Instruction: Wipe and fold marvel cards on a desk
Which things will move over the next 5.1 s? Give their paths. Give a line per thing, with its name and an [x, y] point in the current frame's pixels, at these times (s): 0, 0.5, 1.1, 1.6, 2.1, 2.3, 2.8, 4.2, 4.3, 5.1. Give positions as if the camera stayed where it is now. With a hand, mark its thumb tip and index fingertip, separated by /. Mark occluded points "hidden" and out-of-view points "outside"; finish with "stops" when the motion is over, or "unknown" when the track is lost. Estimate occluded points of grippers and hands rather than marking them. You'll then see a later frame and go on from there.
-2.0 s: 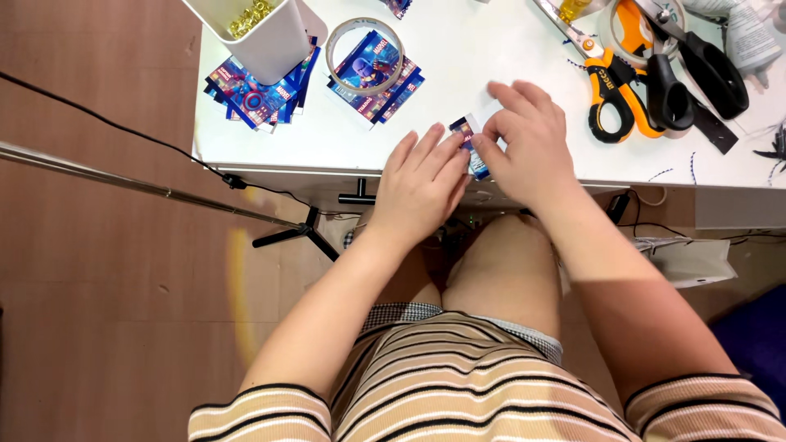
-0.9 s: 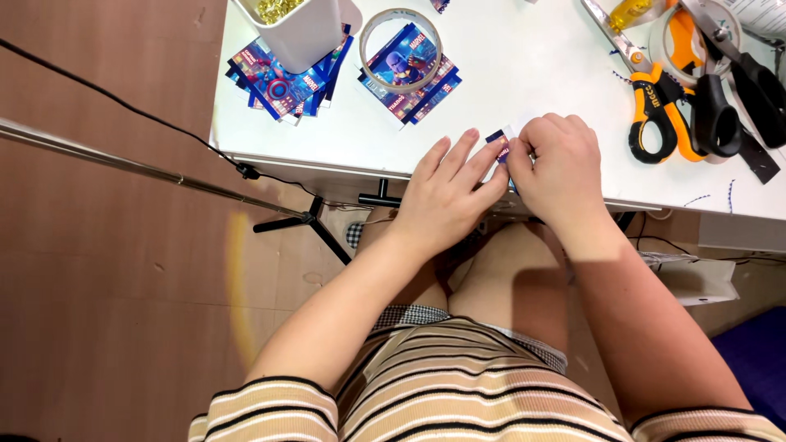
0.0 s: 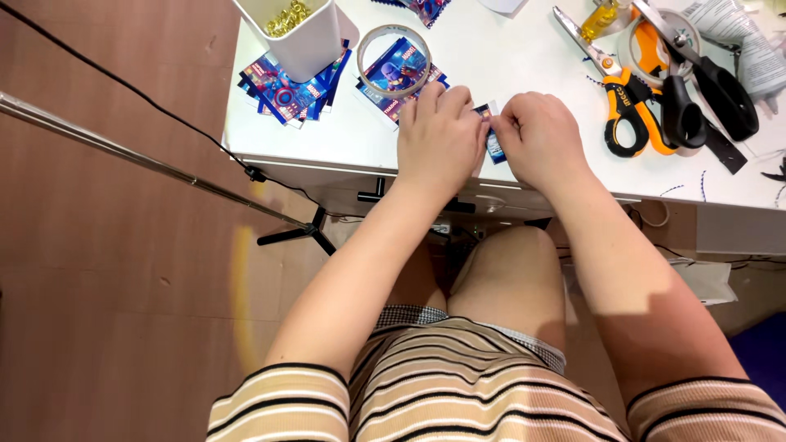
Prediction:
blue Marvel card with masked hero: [490, 133] [491, 130] [507, 138] [500, 138] [499, 141] [500, 140] [499, 137] [504, 135] [503, 135] [507, 140]
left hand: [485, 124]/[471, 125] [489, 158]/[475, 125] [489, 145]/[490, 124] [494, 157]/[491, 129] [496, 159]/[494, 122] [496, 159]/[492, 121] [509, 150]/[493, 122] [505, 156]/[491, 123] [504, 155]/[491, 123] [528, 176]/[496, 121]
right hand: [501, 118]/[510, 130] [502, 114]/[512, 123] [527, 119]/[518, 120] [507, 143]/[505, 123] [506, 142]/[499, 121] [506, 143]/[497, 121] [505, 143]/[498, 128] [528, 155]/[542, 157] [530, 155]/[541, 161] [509, 101]/[523, 110]

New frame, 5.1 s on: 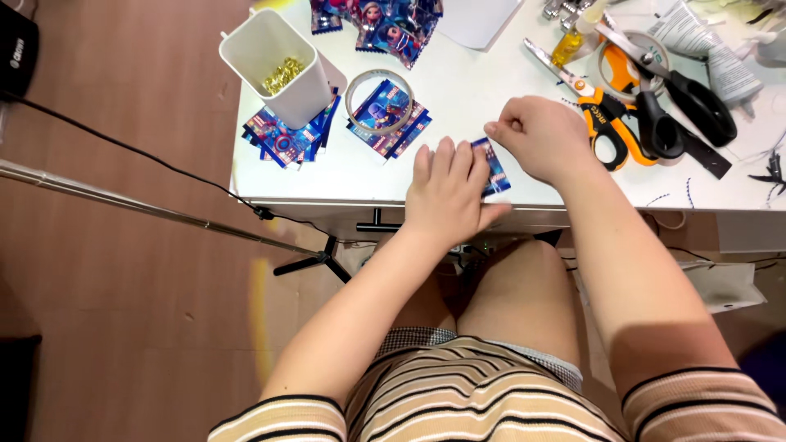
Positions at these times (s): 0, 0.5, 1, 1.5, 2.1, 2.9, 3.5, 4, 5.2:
blue Marvel card with masked hero: [491, 167] [479, 197] [492, 247] [482, 234] [473, 156] [461, 163] [462, 161] [463, 160] [460, 81]
left hand: [514, 200]/[480, 150] [462, 169]/[488, 196] [482, 201]/[481, 211] [473, 180]/[470, 199] [478, 171]/[467, 139] [484, 215]/[492, 183] [472, 208]/[486, 181] [475, 211]/[487, 184] [463, 140]/[469, 135]
right hand: [492, 129]/[507, 136] [489, 187]/[486, 182] [488, 217]/[484, 216] [496, 214]/[490, 220] [500, 170]/[505, 183] [497, 174]/[499, 173] [454, 144]/[495, 79] [444, 157]/[478, 82] [479, 98]/[488, 72]

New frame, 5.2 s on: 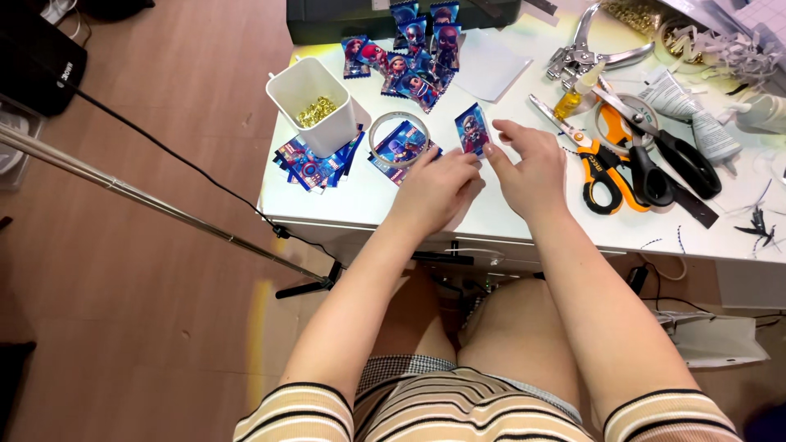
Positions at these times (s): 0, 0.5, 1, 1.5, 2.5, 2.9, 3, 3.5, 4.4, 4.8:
Thanos Marvel card: [400, 149] [400, 149] [400, 149] [448, 150] [442, 199] [490, 173] [481, 178] [472, 208] [486, 245] [485, 243]
thin tape roll: [399, 140] [401, 141] [402, 121] [395, 127] stops
left hand: [473, 180]/[478, 176] [412, 169]/[417, 151] [411, 144]/[422, 135] [435, 185]/[430, 172] [397, 168]/[406, 151] [407, 152]/[407, 136] [435, 171]/[435, 149] [469, 230]/[452, 185] [477, 247]/[476, 233] [478, 240]/[476, 230]
right hand: [489, 144]/[497, 123] [478, 150]/[493, 135] [468, 160]/[480, 159] [458, 167]/[469, 154] [445, 225]/[444, 225] [517, 178]/[539, 159] [509, 183]/[529, 170] [494, 221]/[495, 232] [493, 250]/[502, 234] [491, 246]/[497, 235]

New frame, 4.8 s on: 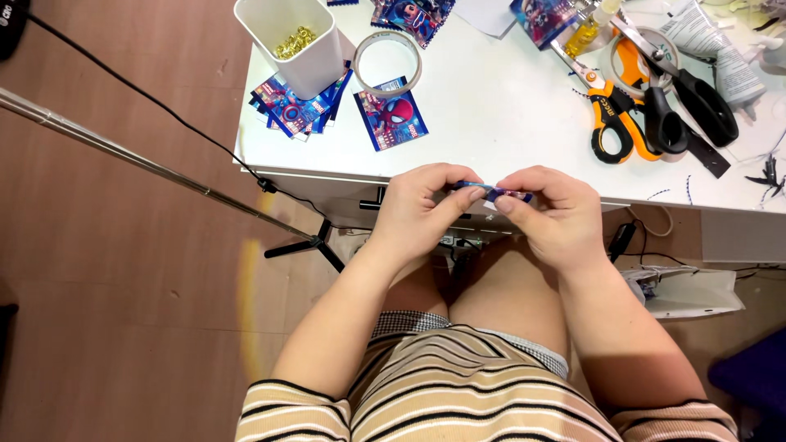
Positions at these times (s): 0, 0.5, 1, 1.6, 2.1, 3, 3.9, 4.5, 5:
blue Marvel card with masked hero: [545, 20] [545, 20] outside outside outside [457, 61] stops
Thanos Marvel card: [491, 193] [479, 142] [482, 152] [482, 152] [481, 149] [483, 153] [487, 156] [489, 158] [490, 145]
small yellow glue bottle: [588, 31] [588, 31] [588, 31] [588, 31] [588, 31] [576, 41] [487, 54] stops
left hand: [482, 191]/[480, 180] [472, 132]/[474, 109] [464, 135]/[472, 124] [465, 137]/[467, 88] [466, 138]/[461, 80] [468, 136]/[466, 84] [481, 138]/[472, 141] [490, 157]/[482, 134] [484, 143]/[486, 124]
right hand: [494, 198]/[502, 185] [543, 70]/[551, 56] [531, 24]/outside [494, 44]/[498, 34] [484, 31]/[481, 6] [586, 23]/outside [514, 88]/[520, 61] [503, 160]/[502, 145] [511, 147]/[514, 135]

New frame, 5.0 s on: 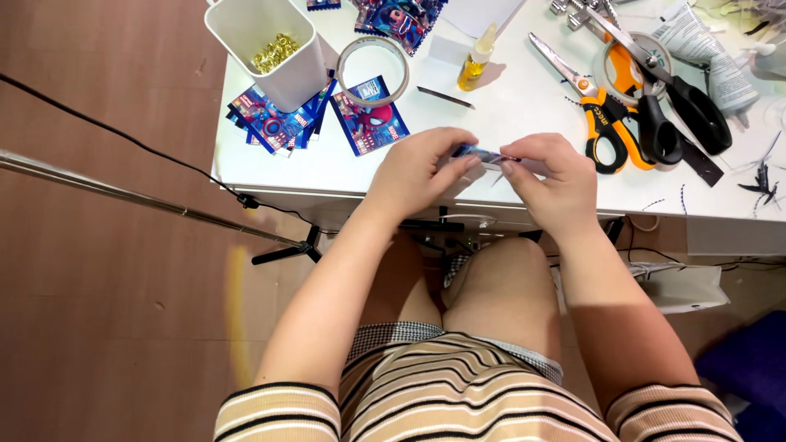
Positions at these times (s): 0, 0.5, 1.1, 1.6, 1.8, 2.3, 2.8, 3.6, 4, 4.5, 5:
Thanos Marvel card: [481, 160] [477, 168] [477, 163] [478, 161] [478, 161] [476, 161] [473, 160] [474, 173] [499, 157] [492, 155] [487, 161]
left hand: [476, 159]/[477, 139] [468, 160]/[473, 151] [467, 149]/[472, 123] [486, 186]/[473, 174] [485, 188]/[475, 174] [485, 186]/[485, 172] [477, 184]/[480, 174] [458, 194]/[481, 166] [506, 181]/[491, 147] [472, 181]/[468, 162] [479, 178]/[470, 154]
right hand: [503, 161]/[506, 149] [498, 167]/[503, 165] [491, 169]/[502, 165] [515, 157]/[518, 135] [503, 166]/[508, 143] [488, 161]/[498, 130] [458, 133]/[482, 108] [520, 162]/[529, 156] [492, 195]/[505, 150] [514, 150]/[511, 126] [504, 147]/[493, 140]

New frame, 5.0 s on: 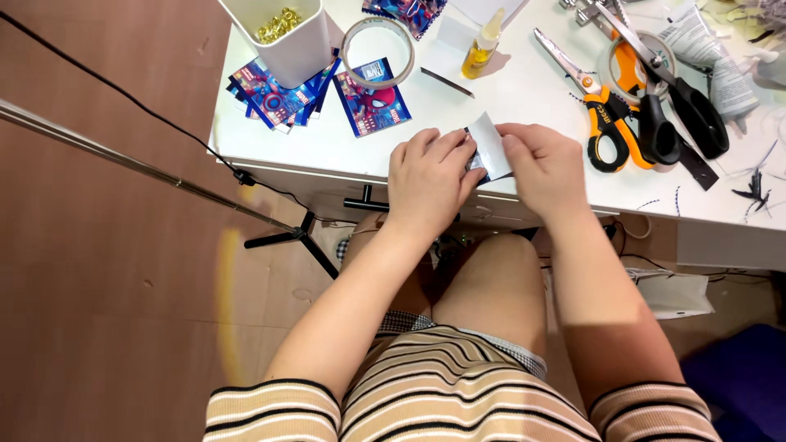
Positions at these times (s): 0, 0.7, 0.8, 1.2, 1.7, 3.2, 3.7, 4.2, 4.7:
left hand: [478, 167]/[471, 142] [471, 169]/[469, 143] [471, 169]/[468, 144] [473, 169]/[467, 144] [472, 169]/[465, 147] [473, 167]/[474, 146] [483, 170]/[475, 151] [481, 165]/[468, 156] [485, 168]/[470, 158]
right hand: [505, 137]/[495, 130] [519, 141]/[504, 121] [512, 144]/[501, 128] [486, 150]/[482, 139] [483, 158]/[477, 134] [490, 160]/[476, 133] [492, 158]/[477, 134] [486, 134]/[494, 138] [481, 123]/[503, 127]

